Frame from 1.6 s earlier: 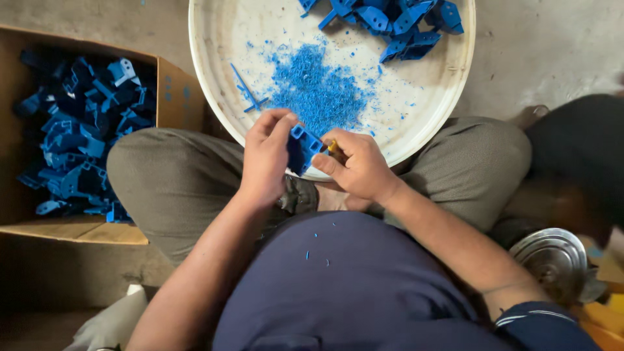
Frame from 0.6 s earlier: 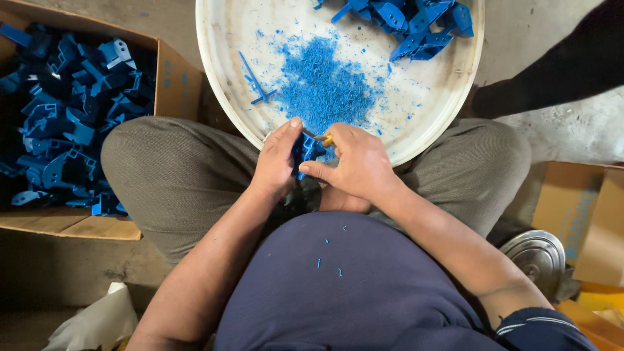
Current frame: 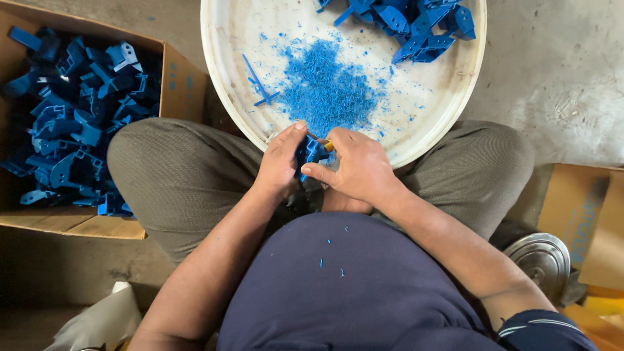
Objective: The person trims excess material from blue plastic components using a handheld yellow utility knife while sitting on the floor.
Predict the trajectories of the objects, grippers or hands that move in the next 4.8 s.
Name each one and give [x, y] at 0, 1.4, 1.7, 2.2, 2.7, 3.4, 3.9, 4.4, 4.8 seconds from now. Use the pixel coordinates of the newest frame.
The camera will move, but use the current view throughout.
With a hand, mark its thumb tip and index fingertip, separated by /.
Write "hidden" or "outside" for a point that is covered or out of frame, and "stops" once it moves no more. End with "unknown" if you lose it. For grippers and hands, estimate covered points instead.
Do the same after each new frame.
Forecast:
blue plastic component: [309, 154] [342, 145] [345, 148] [312, 186] [288, 168] [294, 171] [298, 169] stops
yellow utility knife: [328, 145] hidden [377, 132] [347, 167] [327, 159] [320, 170] [320, 165] [321, 161] [324, 158]
left hand: [300, 126]/[309, 139] [323, 134]/[321, 149] [327, 121]/[329, 144] [313, 150]/[321, 160] [263, 130]/[279, 149] [274, 138]/[284, 161] [280, 140]/[284, 159] [279, 138]/[282, 161] [282, 137]/[284, 155]
right hand: [304, 171]/[332, 148] [346, 155]/[362, 152] [354, 147]/[360, 123] [328, 175]/[328, 172] [300, 196]/[322, 159] [296, 191]/[328, 176] [296, 192]/[325, 166] [297, 186]/[321, 164] [299, 186]/[324, 160]

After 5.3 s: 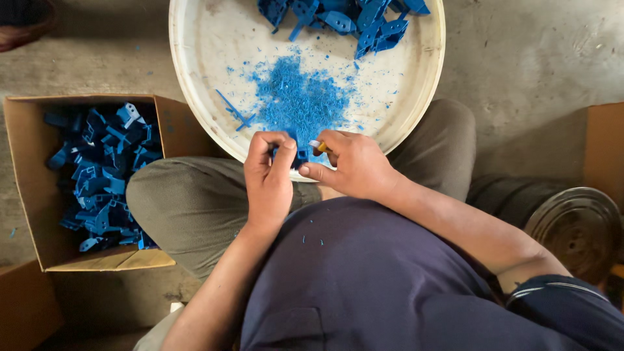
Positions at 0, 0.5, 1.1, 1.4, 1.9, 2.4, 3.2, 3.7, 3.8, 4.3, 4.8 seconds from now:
yellow utility knife: [321, 147] [323, 155] [321, 152] [316, 149] [311, 153] [311, 156] [311, 155] [311, 156] [310, 157] [310, 167] [321, 155]
left hand: [291, 142]/[287, 146] [292, 159]/[289, 149] [282, 145]/[281, 144] [280, 134]/[286, 149] [284, 137]/[287, 152] [284, 134]/[289, 150] [282, 132]/[287, 150] [281, 130]/[287, 149] [281, 129]/[286, 149] [273, 127]/[278, 146] [253, 130]/[266, 138]
right hand: [303, 175]/[320, 150] [300, 174]/[330, 163] [301, 171]/[326, 158] [300, 198]/[314, 151] [295, 196]/[315, 156] [295, 199]/[318, 157] [293, 193]/[315, 157] [292, 193]/[311, 158] [292, 193]/[311, 159] [290, 191]/[320, 170] [301, 180]/[328, 165]

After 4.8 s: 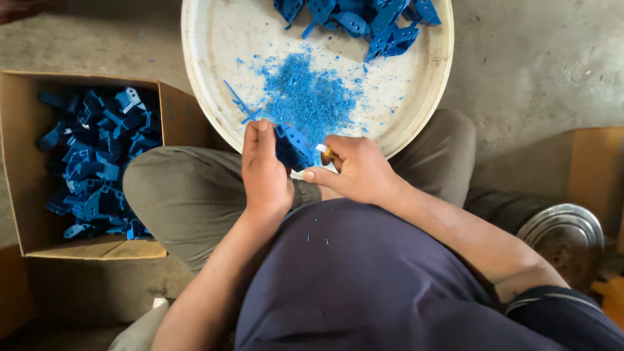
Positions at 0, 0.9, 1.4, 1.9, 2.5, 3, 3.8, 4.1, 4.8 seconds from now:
blue plastic component: [293, 148] [298, 144] [303, 161] [303, 163] [296, 154] [300, 156] stops
yellow utility knife: [329, 153] [331, 156] [317, 140] [312, 149] [325, 148] [328, 152] [329, 153] [328, 153] [336, 147]
left hand: [262, 124]/[274, 133] [268, 132]/[276, 135] [283, 133]/[291, 141] [288, 131]/[294, 144] [288, 129]/[284, 135] [292, 130]/[289, 139] [298, 128]/[293, 142] stops
right hand: [308, 177]/[334, 164] [307, 164]/[338, 163] [322, 134]/[330, 134] [317, 145]/[330, 142] [307, 182]/[315, 146] [306, 179]/[330, 157] [306, 178]/[330, 157] [308, 178]/[331, 154] [310, 182]/[332, 150]

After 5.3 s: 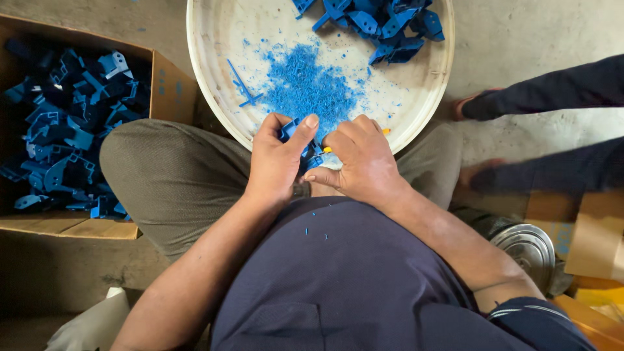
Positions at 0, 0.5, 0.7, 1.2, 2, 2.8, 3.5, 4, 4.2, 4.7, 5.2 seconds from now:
blue plastic component: [307, 149] [309, 152] [306, 157] [328, 145] [300, 162] [304, 163] [305, 160] stops
yellow utility knife: [330, 149] [332, 163] [333, 157] [358, 142] [324, 151] [321, 154] [323, 153] [323, 160] [323, 158] [323, 167] [324, 165]
left hand: [310, 121]/[298, 134] [313, 124]/[301, 135] [312, 127]/[302, 137] [317, 128]/[314, 117] [298, 123]/[300, 131] [307, 124]/[302, 132] [306, 124]/[302, 129] stops
right hand: [305, 182]/[328, 147] [307, 186]/[340, 165] [309, 185]/[333, 160] [339, 151]/[342, 145] [302, 193]/[322, 150] [298, 190]/[321, 158] [299, 190]/[329, 160] [296, 187]/[326, 165] [296, 187]/[327, 165] [296, 184]/[329, 170] [296, 184]/[332, 169]

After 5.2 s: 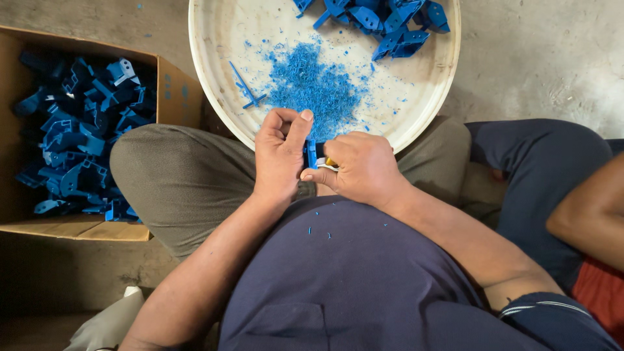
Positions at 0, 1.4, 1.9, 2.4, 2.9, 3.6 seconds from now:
blue plastic component: [310, 153] [320, 153] [320, 154] [323, 153] [311, 138] [318, 131]
yellow utility knife: [330, 162] [340, 139] [339, 141] [340, 154] [344, 140] [344, 143]
left hand: [307, 115]/[303, 124] [307, 120]/[314, 142] [310, 121]/[313, 142] [318, 124]/[317, 145] [299, 121]/[305, 128] [320, 137]/[315, 140]
right hand: [301, 182]/[338, 165] [312, 187]/[341, 143] [313, 186]/[342, 147] [319, 169]/[346, 160] [320, 163]/[344, 151] [319, 158]/[350, 154]

